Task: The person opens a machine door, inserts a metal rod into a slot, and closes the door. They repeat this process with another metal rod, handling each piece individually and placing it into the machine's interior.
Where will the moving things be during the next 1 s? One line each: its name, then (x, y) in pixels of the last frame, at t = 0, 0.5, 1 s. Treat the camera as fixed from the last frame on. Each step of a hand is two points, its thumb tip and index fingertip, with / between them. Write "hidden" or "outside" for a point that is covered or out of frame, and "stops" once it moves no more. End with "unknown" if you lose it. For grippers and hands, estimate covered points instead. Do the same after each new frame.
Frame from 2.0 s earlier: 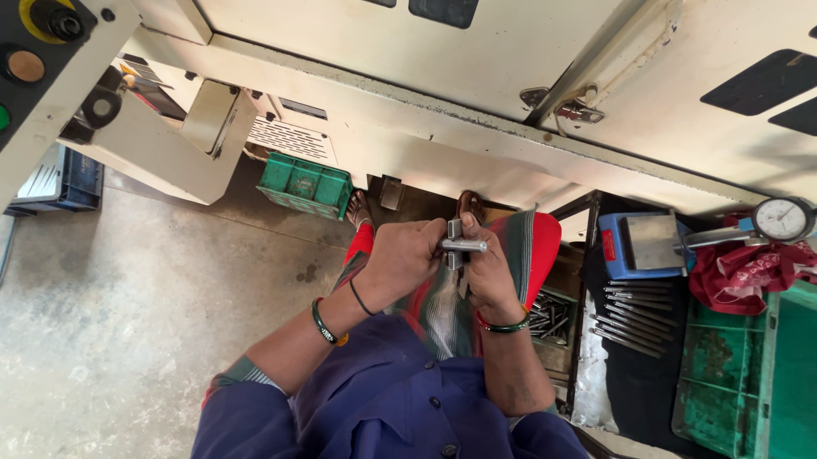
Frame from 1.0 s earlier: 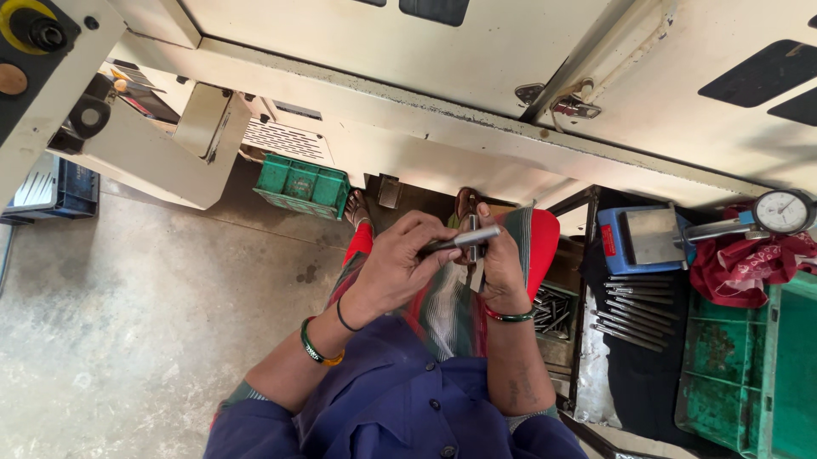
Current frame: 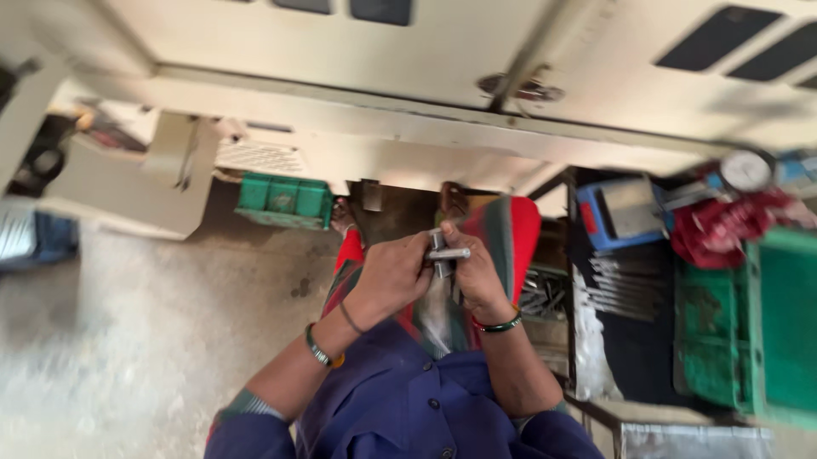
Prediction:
machined steel rod: (447, 254) (493, 338) (492, 309)
silver U-shaped snap gauge: (438, 254) (488, 320) (630, 344)
left hand: (432, 266)/(427, 246) (502, 341)/(481, 332) (502, 316)/(480, 315)
right hand: (448, 225)/(429, 248) (499, 290)/(490, 310) (616, 331)/(639, 340)

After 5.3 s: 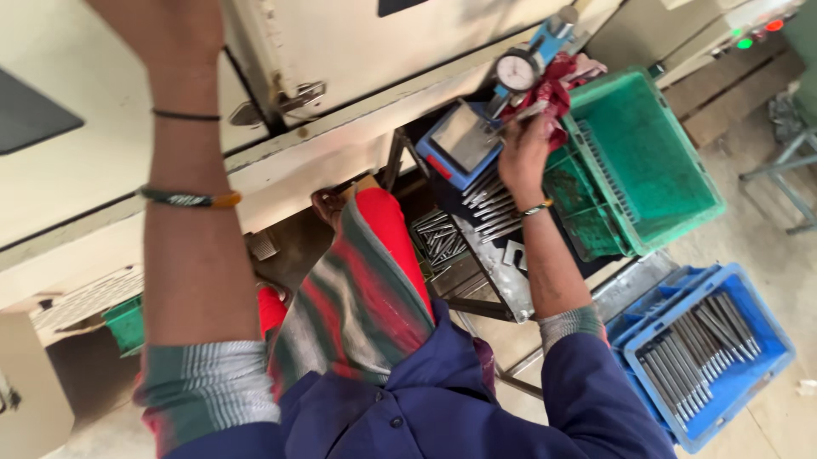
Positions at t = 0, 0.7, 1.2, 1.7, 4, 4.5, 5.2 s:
machined steel rod: (526, 112) (603, 148) hidden hidden hidden hidden hidden
right hand: (515, 121)/(529, 114) (603, 136)/(617, 130) (608, 136)/(606, 130) (601, 140)/(602, 108) (703, 280)/(734, 278) (702, 290)/(720, 286) (702, 340)/(721, 302)

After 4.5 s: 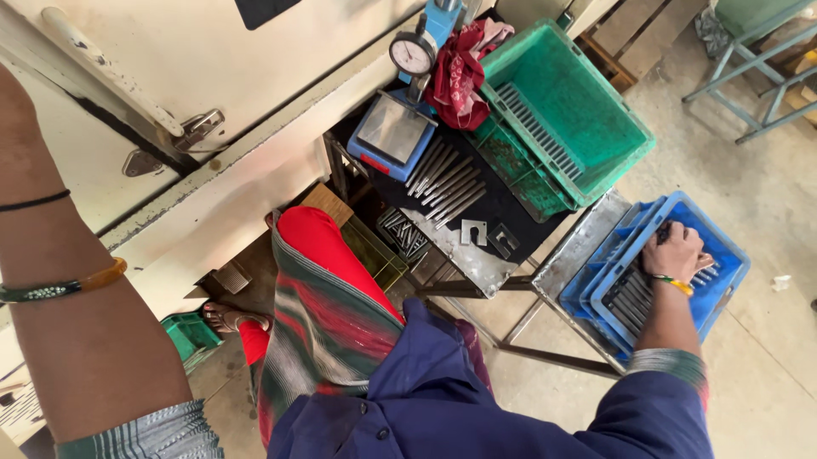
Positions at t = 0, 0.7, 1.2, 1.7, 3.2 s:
bunch of steel rods: hidden (666, 251) (662, 254) (660, 249) (698, 215)
right hand: (650, 232)/(666, 224) (661, 279)/(672, 237) (658, 279)/(671, 238) (655, 271)/(667, 241) (688, 196)/(709, 189)

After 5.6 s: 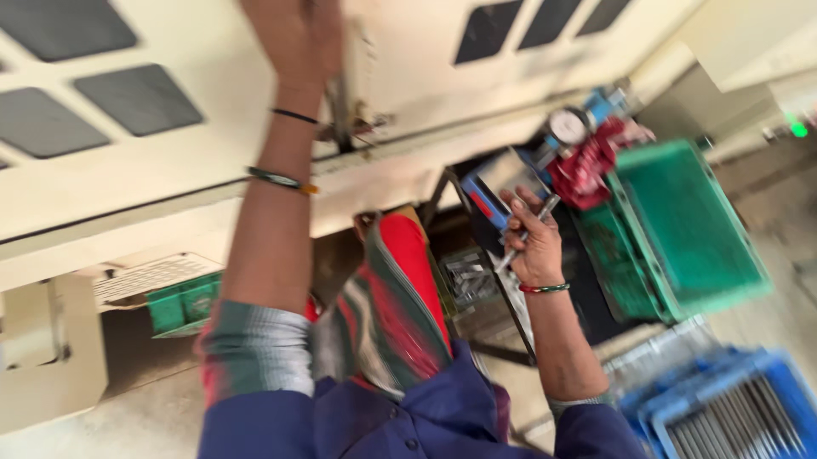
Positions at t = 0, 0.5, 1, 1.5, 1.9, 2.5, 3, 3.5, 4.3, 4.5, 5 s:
dark steel rod: (527, 233) (388, 54) (369, 25) (365, 32) (368, 34) (370, 34) stops
right hand: (520, 203)/(523, 188) (353, 15)/(339, 10) (343, 4)/(343, 29) (334, 8)/(326, 27) (338, 11)/(329, 25) (338, 10)/(333, 29) (341, 12)/(331, 26) stops

